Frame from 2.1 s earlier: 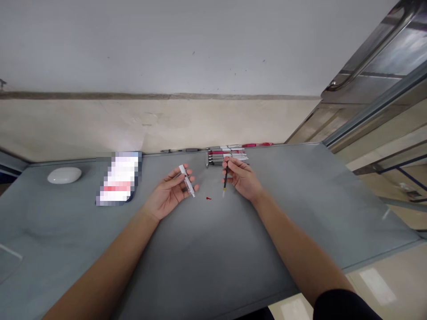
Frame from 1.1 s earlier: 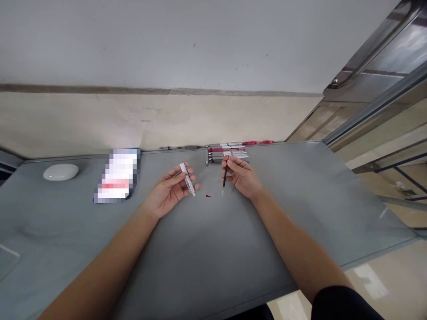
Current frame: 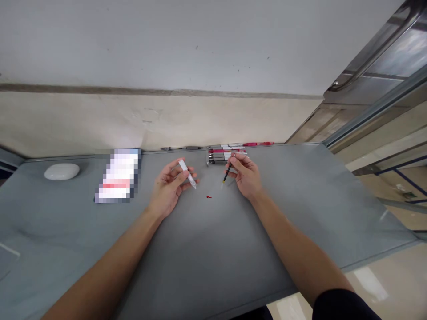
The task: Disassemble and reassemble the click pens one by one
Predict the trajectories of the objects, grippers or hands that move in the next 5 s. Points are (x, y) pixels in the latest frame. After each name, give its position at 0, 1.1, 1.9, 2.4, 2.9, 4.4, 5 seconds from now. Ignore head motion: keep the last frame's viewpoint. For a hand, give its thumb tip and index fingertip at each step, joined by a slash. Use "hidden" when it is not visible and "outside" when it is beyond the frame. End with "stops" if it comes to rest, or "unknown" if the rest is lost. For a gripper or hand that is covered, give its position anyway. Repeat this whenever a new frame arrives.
white pen barrel: (187, 173) (192, 171) (194, 172) (197, 173) (197, 174) (193, 172) (190, 171)
black ink refill: (226, 173) (218, 174) (218, 175) (219, 176) (220, 175) (220, 174) (210, 174)
left hand: (189, 172)/(185, 162) (196, 166)/(189, 158) (197, 169)/(190, 159) (199, 171)/(196, 159) (200, 171)/(199, 160) (196, 167)/(193, 160) (196, 167)/(196, 159)
right hand: (232, 158)/(233, 158) (226, 159)/(231, 161) (226, 159)/(230, 161) (226, 159)/(225, 158) (224, 160)/(223, 158) (227, 159)/(229, 159) (213, 158)/(214, 156)

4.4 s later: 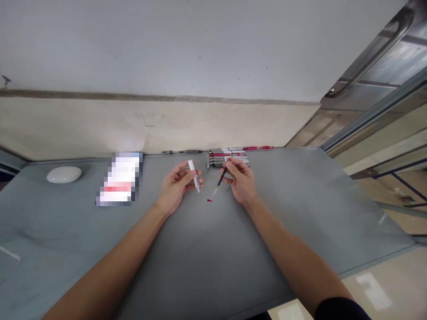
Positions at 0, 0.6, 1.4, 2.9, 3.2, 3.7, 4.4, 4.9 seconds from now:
black ink refill: (221, 178) (211, 177) (220, 159) (200, 164) (189, 156) stops
left hand: (197, 171)/(195, 164) (198, 171)/(198, 163) (200, 180)/(206, 178) (199, 176)/(202, 172) (191, 172)/(194, 166) (190, 172)/(193, 166) stops
right hand: (228, 163)/(229, 163) (215, 162)/(215, 160) (233, 146)/(234, 148) (210, 156)/(210, 153) (211, 163)/(208, 161) (211, 164)/(206, 172) (201, 159)/(196, 166) (215, 157)/(214, 154)

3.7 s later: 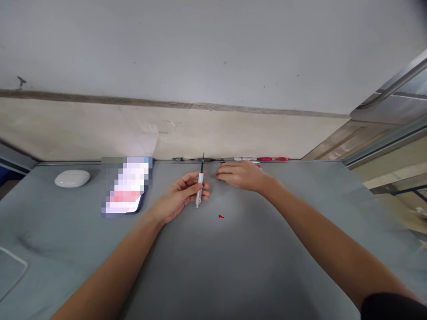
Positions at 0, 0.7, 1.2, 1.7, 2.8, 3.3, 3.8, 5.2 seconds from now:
white pen barrel: (199, 189) (199, 189) (200, 191) (200, 191) (213, 187) (213, 189) (218, 190) (219, 190)
black ink refill: (202, 167) (202, 166) (200, 168) (200, 169) (224, 180) (225, 182) (228, 181) hidden
grey pen grip with metal tip: hidden hidden (228, 179) (235, 185) (255, 166) (249, 168) (238, 174) (235, 177)
left hand: (204, 185)/(206, 177) (203, 185)/(205, 177) (204, 186)/(205, 174) (203, 187)/(204, 174) (219, 192)/(224, 181) (219, 194)/(226, 184) (224, 192)/(230, 183) (224, 192)/(230, 189)
right hand: (225, 175)/(218, 182) (215, 170)/(208, 177) (232, 171)/(231, 167) (238, 176)/(237, 173) (264, 158)/(266, 159) (258, 161)/(261, 162) (245, 168)/(248, 167) (243, 171)/(244, 171)

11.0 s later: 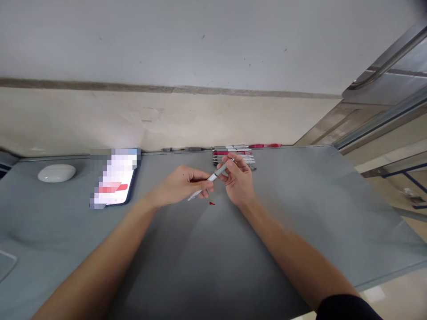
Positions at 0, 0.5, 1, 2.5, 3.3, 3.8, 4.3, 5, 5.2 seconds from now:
white pen barrel: (204, 187) (208, 180) (209, 180) (209, 181) (208, 184) (207, 187) (206, 176) (207, 160) (214, 159)
grey pen grip with metal tip: (222, 169) (222, 170) (223, 170) (223, 169) (225, 168) (226, 170) (220, 159) (182, 151) (191, 163)
left hand: (213, 185)/(212, 193) (215, 182)/(210, 192) (215, 184)/(211, 192) (216, 182)/(213, 191) (216, 180)/(214, 191) (217, 182)/(214, 195) (214, 172)/(214, 176) (207, 158)/(201, 159) (212, 162)/(209, 159)
right hand: (227, 161)/(229, 158) (227, 159)/(232, 162) (228, 160)/(233, 161) (229, 159)/(233, 159) (230, 159)/(233, 158) (232, 161)/(235, 162) (236, 154)/(234, 150) (218, 165)/(218, 160) (228, 158)/(228, 151)

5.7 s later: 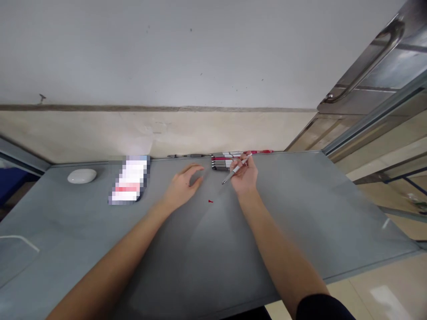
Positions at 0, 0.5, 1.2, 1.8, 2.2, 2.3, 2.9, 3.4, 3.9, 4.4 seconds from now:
white pen barrel: (243, 163) (243, 172) (239, 170) stops
grey pen grip with metal tip: (228, 177) (226, 174) (223, 171) stops
left hand: (203, 177)/(205, 170) (201, 188)/(200, 173) stops
right hand: (250, 153)/(248, 154) (261, 165)/(253, 172) (255, 164)/(252, 170) stops

